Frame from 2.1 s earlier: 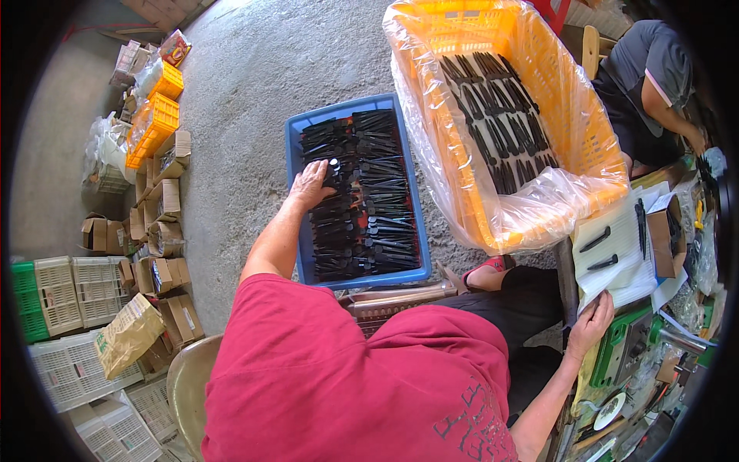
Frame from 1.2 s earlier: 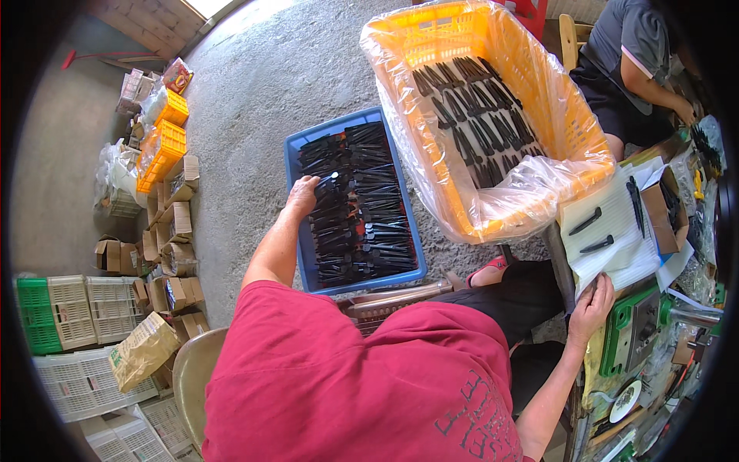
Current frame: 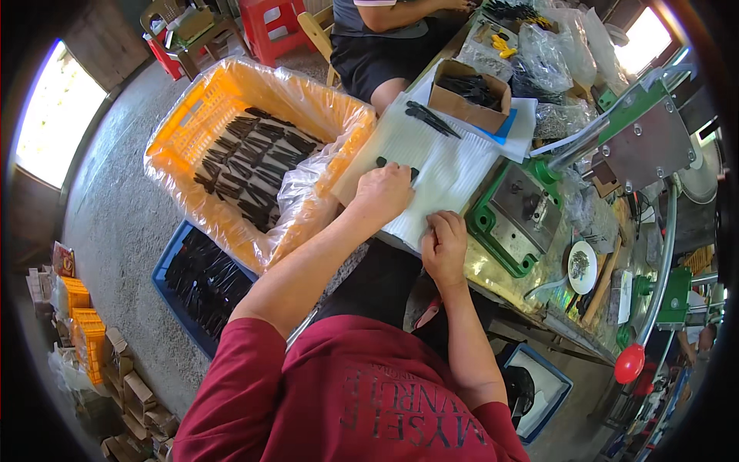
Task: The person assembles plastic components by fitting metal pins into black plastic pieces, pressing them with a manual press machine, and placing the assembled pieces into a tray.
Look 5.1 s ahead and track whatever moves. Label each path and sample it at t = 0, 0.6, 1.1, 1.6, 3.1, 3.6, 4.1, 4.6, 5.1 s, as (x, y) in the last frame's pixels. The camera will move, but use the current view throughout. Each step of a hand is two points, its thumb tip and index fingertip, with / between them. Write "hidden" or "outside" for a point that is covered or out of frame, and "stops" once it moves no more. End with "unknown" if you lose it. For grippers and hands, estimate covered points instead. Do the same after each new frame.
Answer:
black plastic piece: (406, 173) (403, 169) (208, 210) hidden hidden hidden hidden hidden hidden
left hand: (410, 188)/(405, 179) (394, 183)/(388, 177) (209, 224)/(209, 211) (173, 287)/(170, 280) (209, 181)/(205, 164) (417, 131)/(425, 121) (430, 129)/(437, 119) (428, 135)/(432, 126) (417, 127)/(421, 121)
right hand: (433, 231)/(434, 217) (443, 236)/(443, 224) (463, 232)/(463, 219) (471, 219)/(469, 206) (470, 262)/(469, 253) (492, 291)/(493, 286) (488, 284)/(490, 278) (481, 283)/(484, 277) (472, 284)/(476, 276)

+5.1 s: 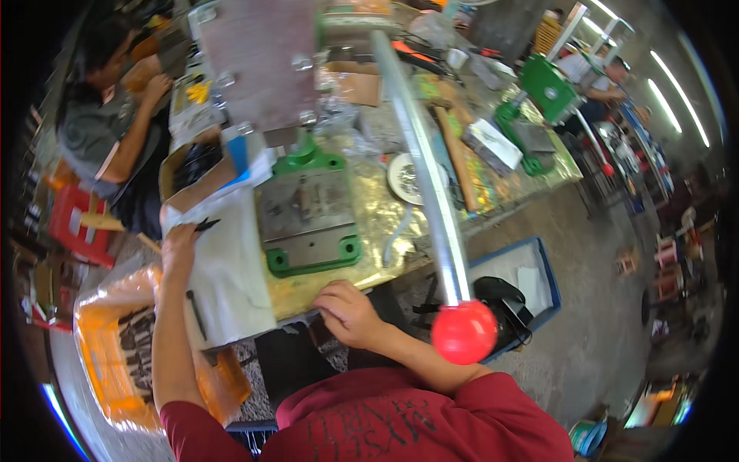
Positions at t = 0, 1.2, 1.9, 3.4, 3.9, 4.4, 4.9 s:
black plastic piece: (199, 229) (297, 296) (295, 284) (308, 301) stops
white bowl of metal pins: (411, 179) (411, 179) (411, 179) (419, 178) (419, 179) (396, 197) (389, 199)
left hand: (194, 234)/(193, 227) (287, 299)/(282, 286) (317, 291)/(322, 288) (324, 309)/(326, 306) stops
right hand: (327, 310)/(319, 303) (331, 297)/(331, 292) (411, 229)/(409, 227) (443, 178)/(449, 172) (447, 182)/(450, 170) (426, 195)/(429, 188) (415, 197)/(414, 194)

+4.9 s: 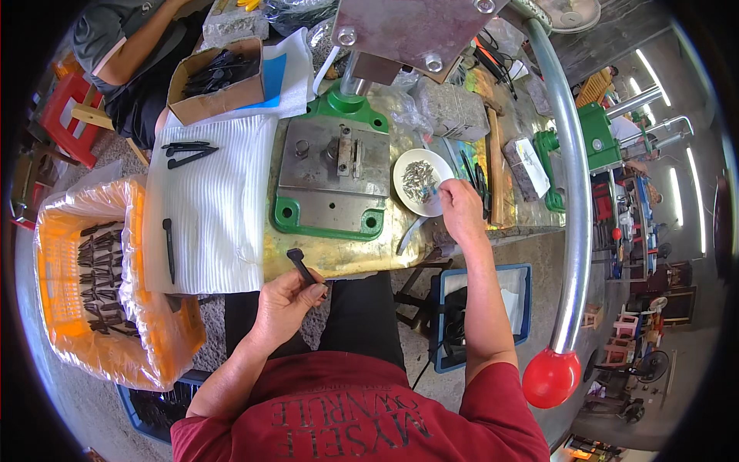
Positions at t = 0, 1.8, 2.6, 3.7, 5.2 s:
black plastic piece: (304, 270) (307, 275) (307, 276) (339, 275) (377, 250)
left hand: (321, 287)/(322, 282) (323, 291)/(324, 285) (323, 291)/(323, 286) (348, 295)/(344, 285) (382, 271)/(371, 263)
right hand: (446, 190)/(446, 186) (445, 194)/(445, 192) (448, 185)/(449, 182) (449, 180)/(447, 174) (410, 217)/(399, 202)

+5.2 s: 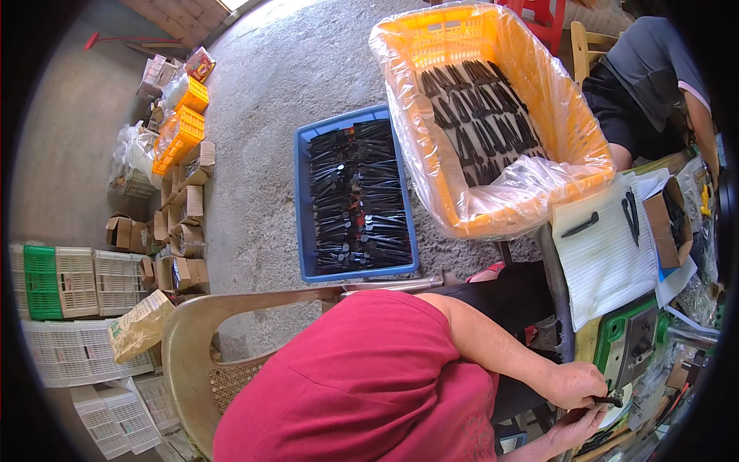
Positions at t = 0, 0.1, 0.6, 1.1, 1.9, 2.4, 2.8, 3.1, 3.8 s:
black plastic piece: (602, 400) (601, 397) (597, 402) (587, 397) (589, 347) (588, 346) (591, 344) (592, 338) (601, 332)
left hand: (587, 406)/(592, 398) (587, 404)/(593, 395) (580, 399)/(586, 389) (573, 398)/(576, 391) (584, 358)/(589, 360) (583, 364)/(587, 363) (586, 366)/(590, 363) (589, 357)/(591, 354) (600, 352)/(603, 352)
right hand: (602, 405)/(607, 394) (601, 404)/(606, 391) (591, 403)/(593, 391) (580, 400)/(572, 403) (578, 392)/(569, 389) (578, 389)/(570, 386) (582, 387)/(574, 386) (583, 384)/(577, 381) (590, 376)/(582, 374)

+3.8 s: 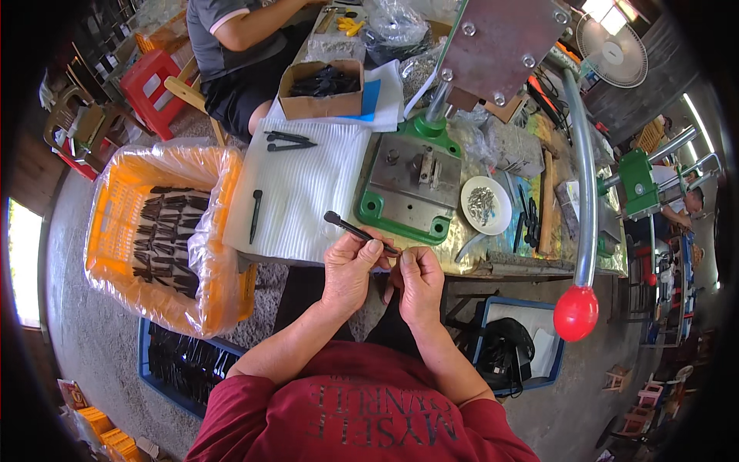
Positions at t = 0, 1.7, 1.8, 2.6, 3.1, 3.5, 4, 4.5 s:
black plastic piece: (358, 232) (419, 146) (421, 147) (429, 144) stops
metal press lever with red knob: (588, 173) (588, 173) (588, 173) (589, 161) (597, 158) (543, 159) (553, 162) (581, 152)
left hand: (377, 240)/(380, 235) (422, 150)/(420, 145) (425, 152)/(423, 146) stops
right hand: (409, 251)/(404, 259) (461, 276)/(454, 279) (470, 274)/(464, 276) (576, 311)/(564, 290) (613, 296)/(582, 295) (475, 251)/(484, 259) (496, 266)/(507, 275) (553, 289)/(556, 302)

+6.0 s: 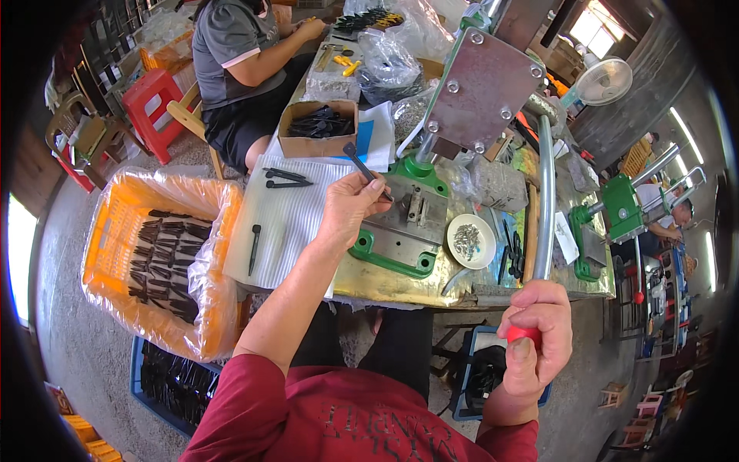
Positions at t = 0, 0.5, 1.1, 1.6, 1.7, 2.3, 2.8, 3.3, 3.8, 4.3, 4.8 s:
black plastic piece: (366, 171) (334, 185) (300, 198) (309, 231) (310, 236) stops
black plastic piece: (289, 185) (289, 185) (289, 185) (289, 185) (289, 185) (294, 184) (371, 278) (396, 304) (374, 275) (376, 278) hidden
left hand: (380, 180)/(384, 181) (353, 193)/(356, 193) (319, 201)/(320, 200) (314, 248)/(303, 245) (314, 248)/(303, 245) (281, 187)/(286, 177) (349, 277)/(352, 270) (403, 316)/(415, 296) (385, 286)/(387, 288) (384, 296)/(387, 285) unknown
right hand: (513, 343)/(518, 317) (523, 362)/(538, 309) (573, 340)/(577, 302) (517, 314)/(515, 296) (513, 312)/(509, 297) (474, 309)/(469, 298) (414, 307)/(420, 288) (429, 302)/(420, 310) (481, 263)/(482, 260) (479, 248)/(482, 245) (486, 246)/(488, 244)

